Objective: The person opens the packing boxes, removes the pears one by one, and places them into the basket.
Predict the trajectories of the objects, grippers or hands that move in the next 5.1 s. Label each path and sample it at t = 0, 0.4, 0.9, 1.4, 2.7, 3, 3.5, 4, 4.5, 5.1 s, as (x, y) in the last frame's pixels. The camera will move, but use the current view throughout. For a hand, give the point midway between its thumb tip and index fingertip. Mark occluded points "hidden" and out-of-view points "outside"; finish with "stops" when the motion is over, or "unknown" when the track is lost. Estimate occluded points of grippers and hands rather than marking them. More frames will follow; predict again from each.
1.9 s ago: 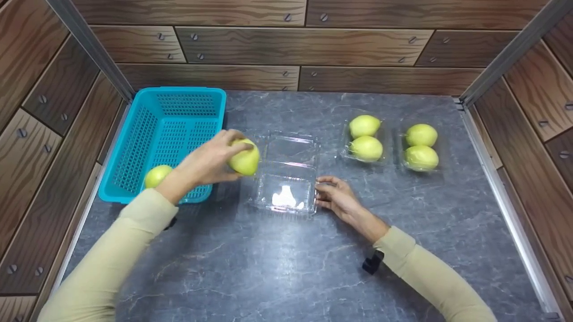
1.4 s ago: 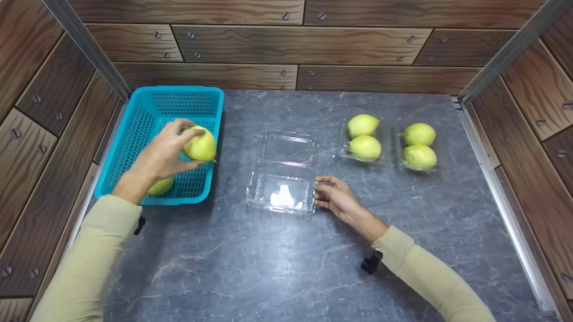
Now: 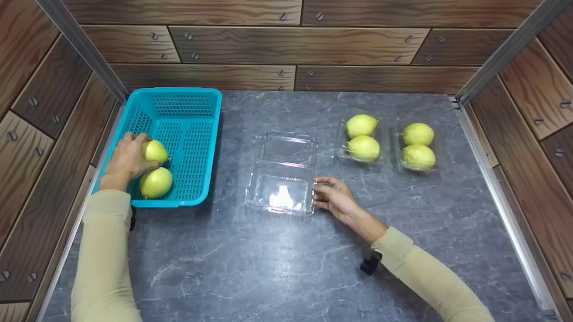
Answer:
empty open clear plastic clamshell box: (284, 174) (283, 173) (283, 173) (283, 172) (283, 171) (284, 171) (284, 171) (284, 170) (283, 166) (280, 161)
left hand: (168, 156) (169, 155) (172, 154) (186, 144) (272, 189) (280, 199) (283, 209) (282, 210) (282, 205) (280, 199)
right hand: (321, 189) (321, 189) (321, 189) (321, 188) (321, 185) (321, 185) (321, 185) (320, 183) (322, 179) (310, 196)

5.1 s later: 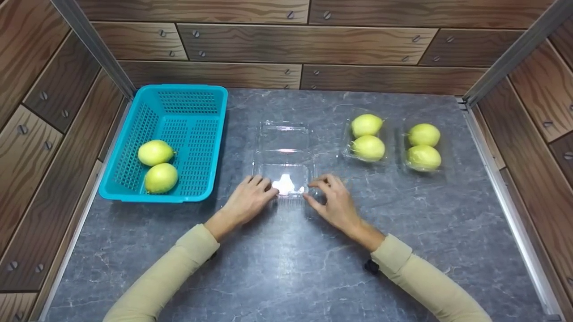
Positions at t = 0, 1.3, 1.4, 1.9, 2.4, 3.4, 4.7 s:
empty open clear plastic clamshell box: (285, 159) (278, 146) (277, 145) (275, 135) (272, 127) (267, 119) (267, 119)
left hand: (284, 197) (276, 182) (276, 180) (272, 169) (266, 162) (262, 151) (275, 164)
right hand: (314, 195) (304, 185) (303, 183) (300, 173) (296, 164) (292, 153) (321, 159)

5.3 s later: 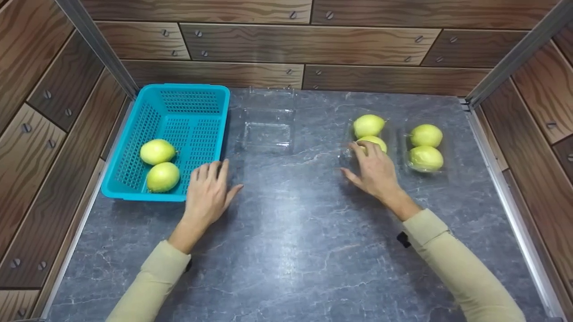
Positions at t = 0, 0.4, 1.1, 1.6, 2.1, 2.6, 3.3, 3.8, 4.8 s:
closed clear plastic box with two pears: (370, 140) (370, 140) (369, 140) (369, 139) (369, 139) (367, 142) (359, 151) (354, 158) (339, 169)
left hand: (244, 177) (231, 181) (222, 189) stops
right hand: (352, 162) (364, 162) (374, 162) (377, 160) (377, 161) (373, 165) (364, 174) (359, 180) (340, 192)

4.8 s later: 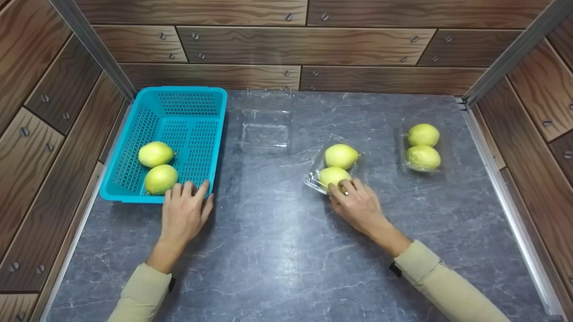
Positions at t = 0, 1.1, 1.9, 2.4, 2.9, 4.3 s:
closed clear plastic box with two pears: (337, 169) (328, 172) stops
left hand: (221, 191) (233, 189) (299, 190) (325, 193) (341, 196) (333, 197)
right hand: (338, 192) (327, 198) (342, 197) (350, 188) (350, 180) (348, 183)

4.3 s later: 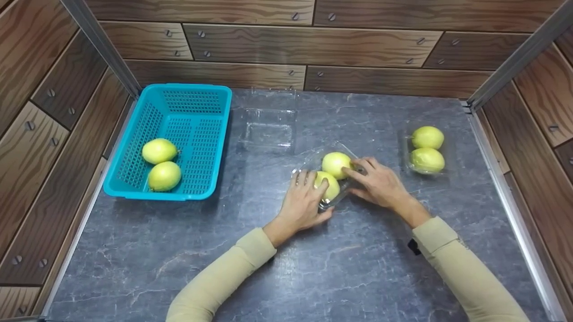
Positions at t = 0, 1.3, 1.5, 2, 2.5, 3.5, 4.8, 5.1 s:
closed clear plastic box with two pears: (329, 176) (320, 184) (319, 185) (317, 188) (314, 190) (314, 190) (307, 188) (307, 189)
left hand: (336, 198) (322, 205) (321, 206) (317, 205) (312, 200) (324, 212) (309, 194) (306, 187)
right hand: (351, 184) (345, 198) (344, 200) (340, 208) (333, 215) (330, 182) (337, 206) (337, 212)

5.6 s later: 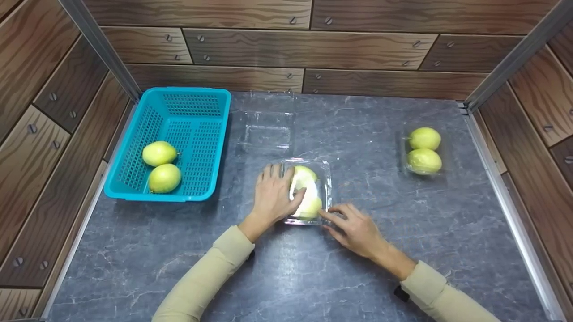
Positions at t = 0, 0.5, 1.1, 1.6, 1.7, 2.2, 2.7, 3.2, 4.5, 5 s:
left hand: (306, 182) (311, 181) (324, 210) (324, 215) (324, 215) (317, 212) (313, 208) (310, 207) (309, 199) (307, 195)
right hand: (329, 222) (320, 225) (336, 194) (332, 185) (333, 185) (337, 190) (340, 198) (341, 208) (330, 222) (323, 221)

